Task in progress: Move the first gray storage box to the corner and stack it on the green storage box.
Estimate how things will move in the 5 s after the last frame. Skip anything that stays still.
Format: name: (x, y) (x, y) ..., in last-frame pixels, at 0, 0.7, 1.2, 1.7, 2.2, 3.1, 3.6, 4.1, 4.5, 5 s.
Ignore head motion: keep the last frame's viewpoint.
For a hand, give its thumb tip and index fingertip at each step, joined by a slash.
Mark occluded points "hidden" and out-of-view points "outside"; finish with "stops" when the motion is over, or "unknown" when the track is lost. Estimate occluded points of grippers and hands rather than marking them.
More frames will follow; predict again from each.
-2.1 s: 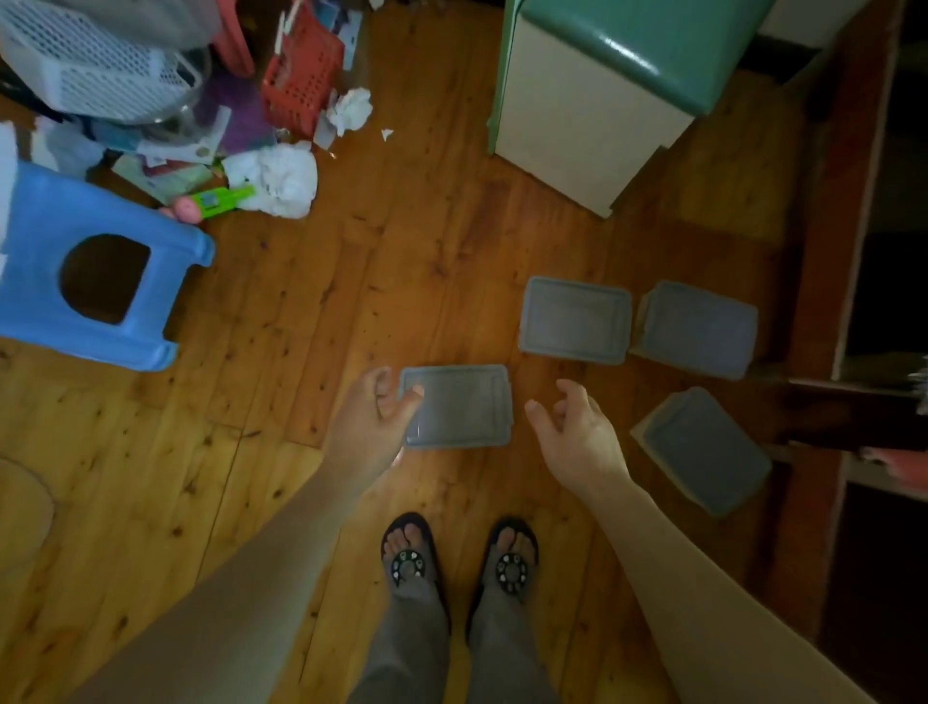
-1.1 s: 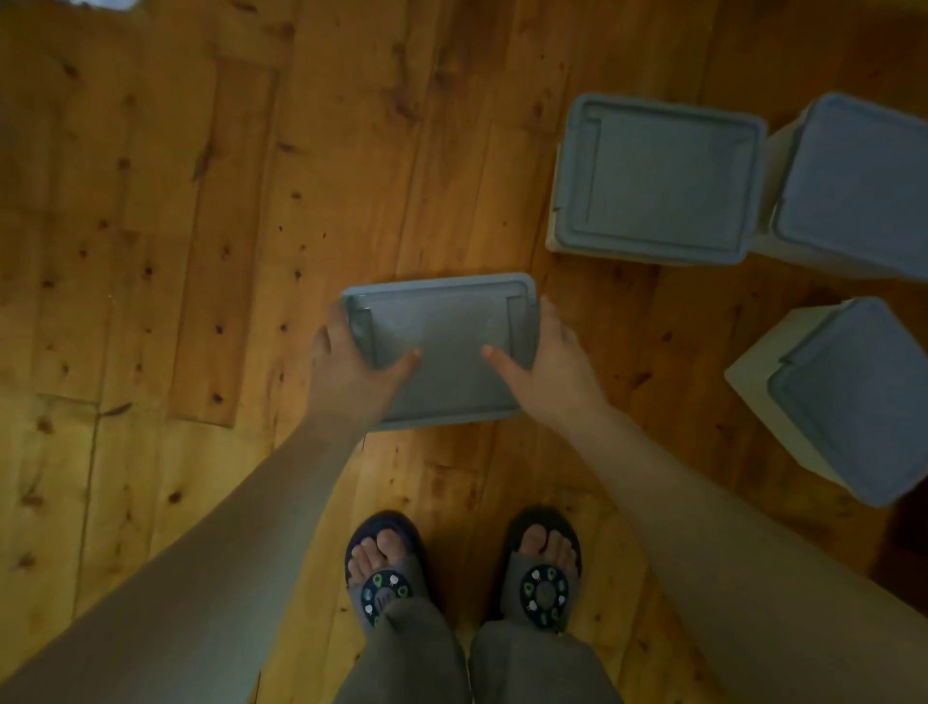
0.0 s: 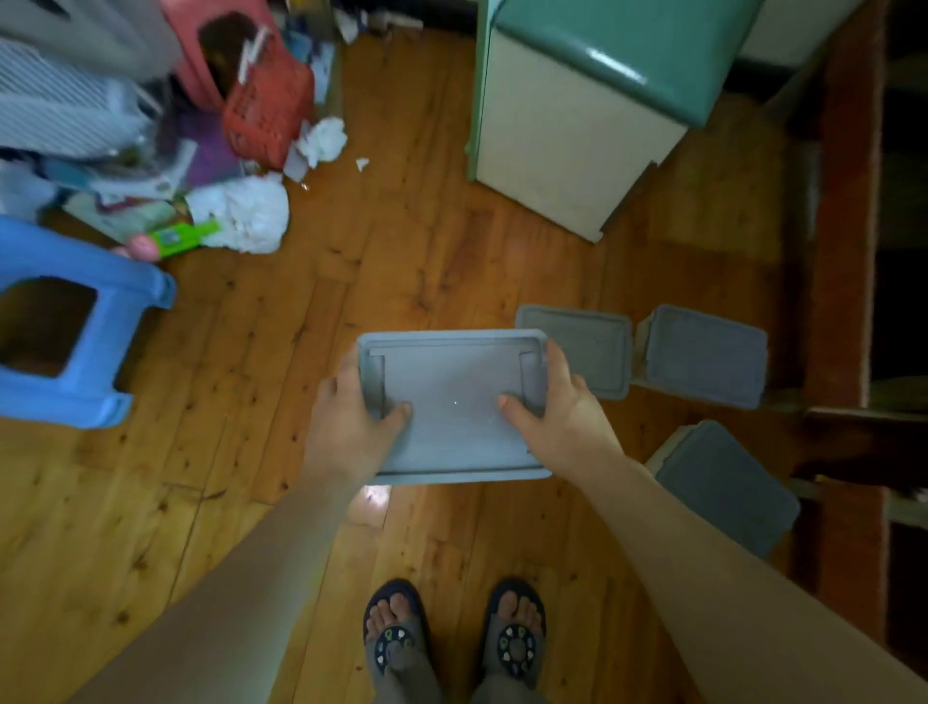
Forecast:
gray-lidded storage box: (454, 405) outside hidden hidden hidden hidden hidden hidden hidden hidden
left hand: (407, 402)/(351, 340) outside unknown
right hand: (503, 392)/(551, 336) (735, 2)/outside unknown

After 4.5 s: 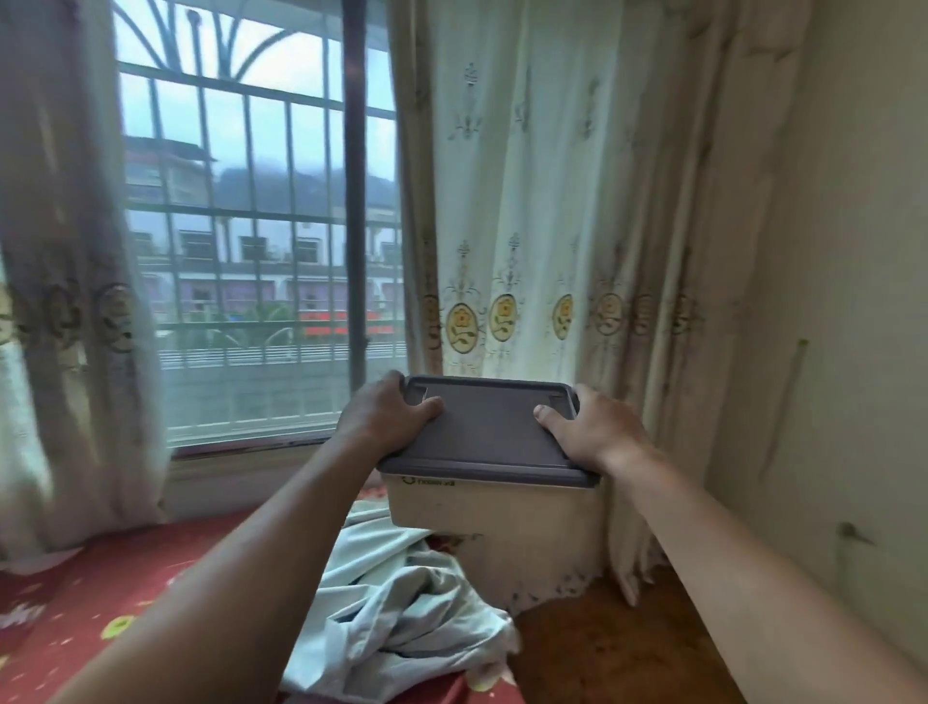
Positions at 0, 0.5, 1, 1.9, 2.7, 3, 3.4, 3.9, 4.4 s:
gray-lidded storage box: (492, 447) (657, 488) (849, 513) (870, 479) (822, 434) (827, 428) (832, 426) (797, 417) (779, 419)
left hand: (440, 396)/(407, 388) (607, 420)/(573, 405) (790, 437)/(735, 417) (826, 424)/(784, 409) (793, 400)/(765, 401) (801, 397)/(772, 396) (806, 399)/(778, 396) (780, 397)/(757, 393) (764, 402)/(747, 397)
right hand: (536, 401)/(566, 397) (724, 443)/(768, 438) outside outside (870, 415)/(903, 422) (870, 413)/(898, 419) (871, 412)/(896, 417) (829, 408)/(850, 413) (804, 412)/(826, 417)

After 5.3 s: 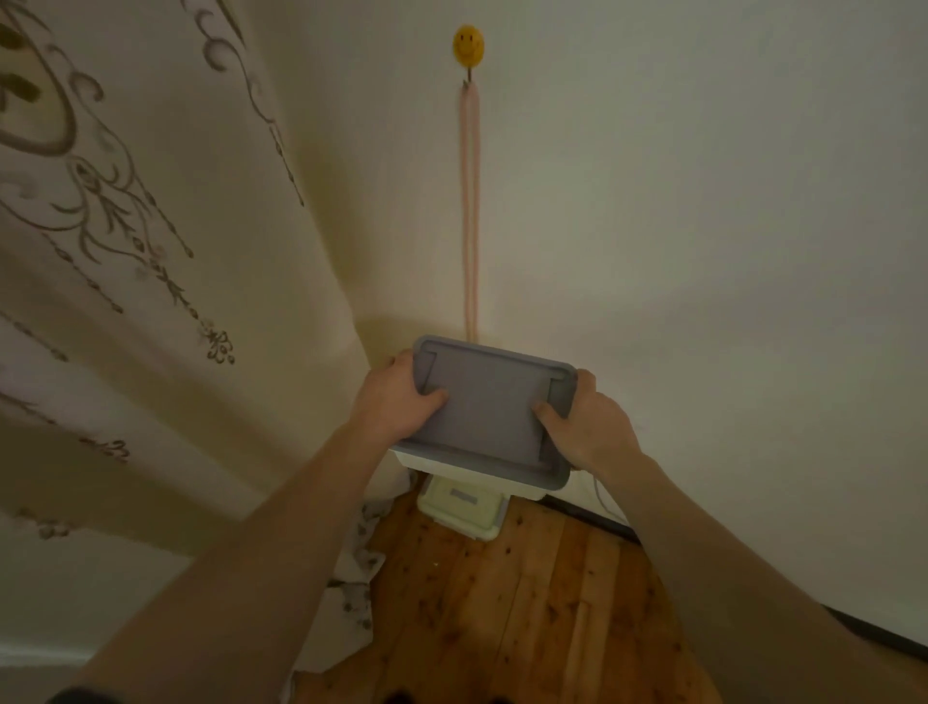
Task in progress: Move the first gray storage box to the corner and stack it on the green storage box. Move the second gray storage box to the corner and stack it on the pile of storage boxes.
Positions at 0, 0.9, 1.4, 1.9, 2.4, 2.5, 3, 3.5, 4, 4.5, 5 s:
gray-lidded storage box: (486, 415) (465, 450) (464, 473) (465, 487) stops
left hand: (447, 387)/(418, 358) (440, 434)/(428, 414) (444, 458)/(435, 442) (447, 473)/(440, 456) (446, 472)/(438, 452) (446, 472)/(439, 453) (442, 472)/(436, 453) (439, 475)/(434, 454) (440, 475)/(434, 456) (439, 477)/(432, 457) (439, 447)/(422, 434)
right hand: (537, 397)/(573, 374) (497, 445)/(524, 428) (491, 470)/(512, 456) (488, 485)/(509, 471) (488, 488)/(509, 473) (487, 488)/(509, 473) (486, 490)/(506, 473) (488, 491)/(506, 473) (488, 495)/(504, 483) (489, 494)/(503, 487) (489, 459)/(510, 454)

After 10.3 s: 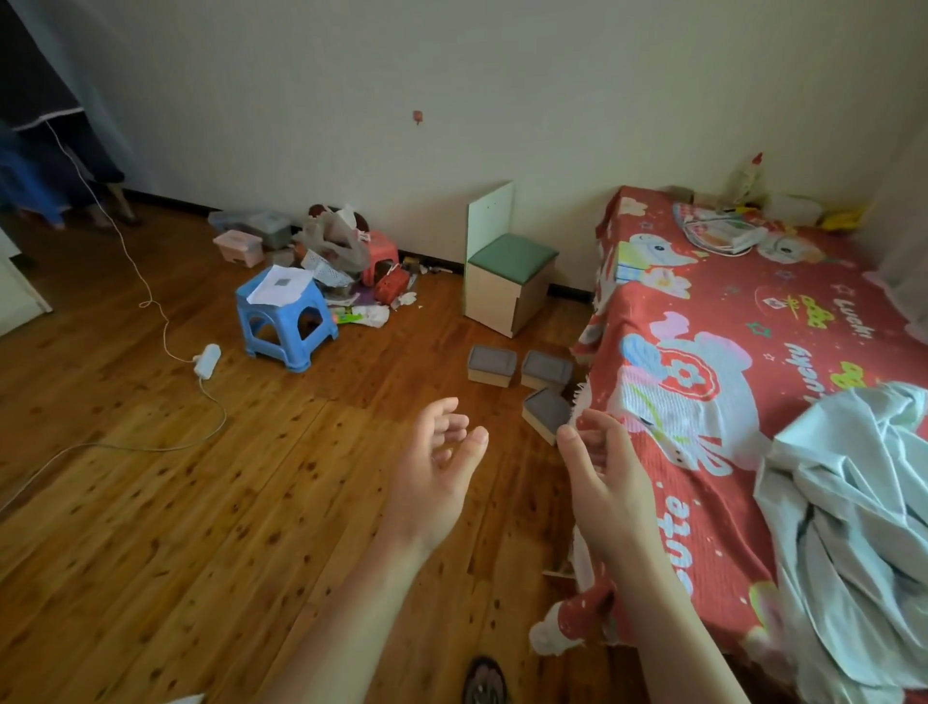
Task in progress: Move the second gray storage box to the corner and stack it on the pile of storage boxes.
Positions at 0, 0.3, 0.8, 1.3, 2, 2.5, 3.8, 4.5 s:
left hand: (479, 429)/(461, 397) (477, 342)/(463, 324) (506, 268)/(495, 258) (503, 242)/(495, 236) (512, 228)/(508, 227) (551, 231)/(545, 233) (546, 317)/(538, 324) (541, 371)/(535, 367)
right hand: (566, 426)/(582, 407) (562, 349)/(574, 339) (577, 276)/(585, 275) (563, 251)/(574, 254) (561, 232)/(571, 237) (587, 240)/(592, 248) (567, 343)/(576, 354) (553, 392)/(572, 400)

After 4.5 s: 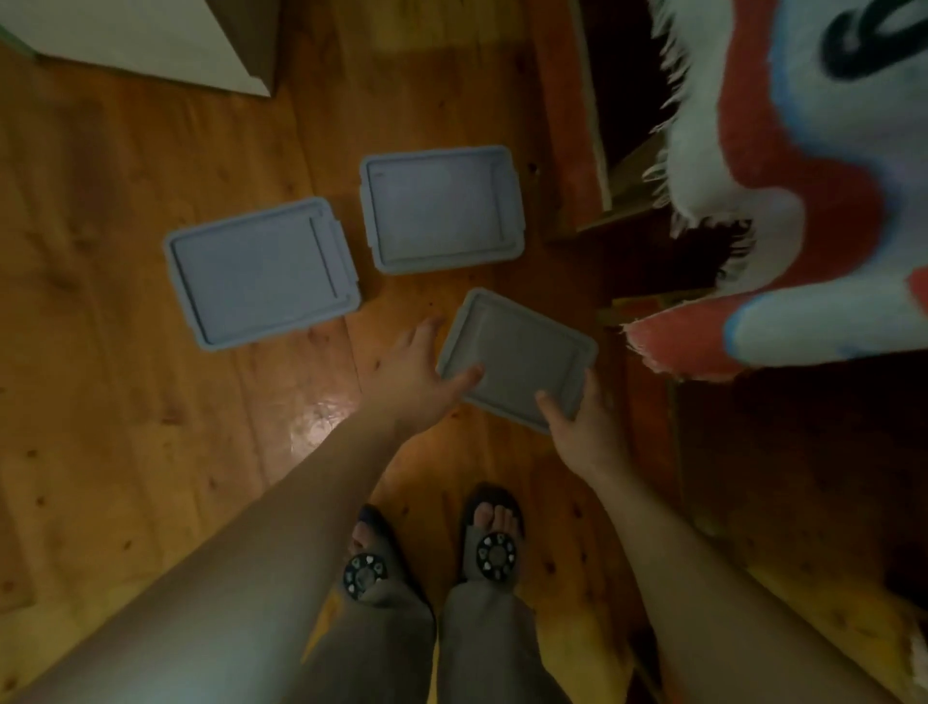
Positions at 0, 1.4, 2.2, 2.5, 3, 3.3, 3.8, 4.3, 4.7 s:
gray-lidded storage box: (518, 359) (463, 359) (375, 120) hidden hidden hidden hidden hidden hidden
left hand: (482, 360)/(438, 308) (417, 371)/(341, 293) unknown
right hand: (538, 387)/(587, 361) (482, 368)/(564, 302) unknown

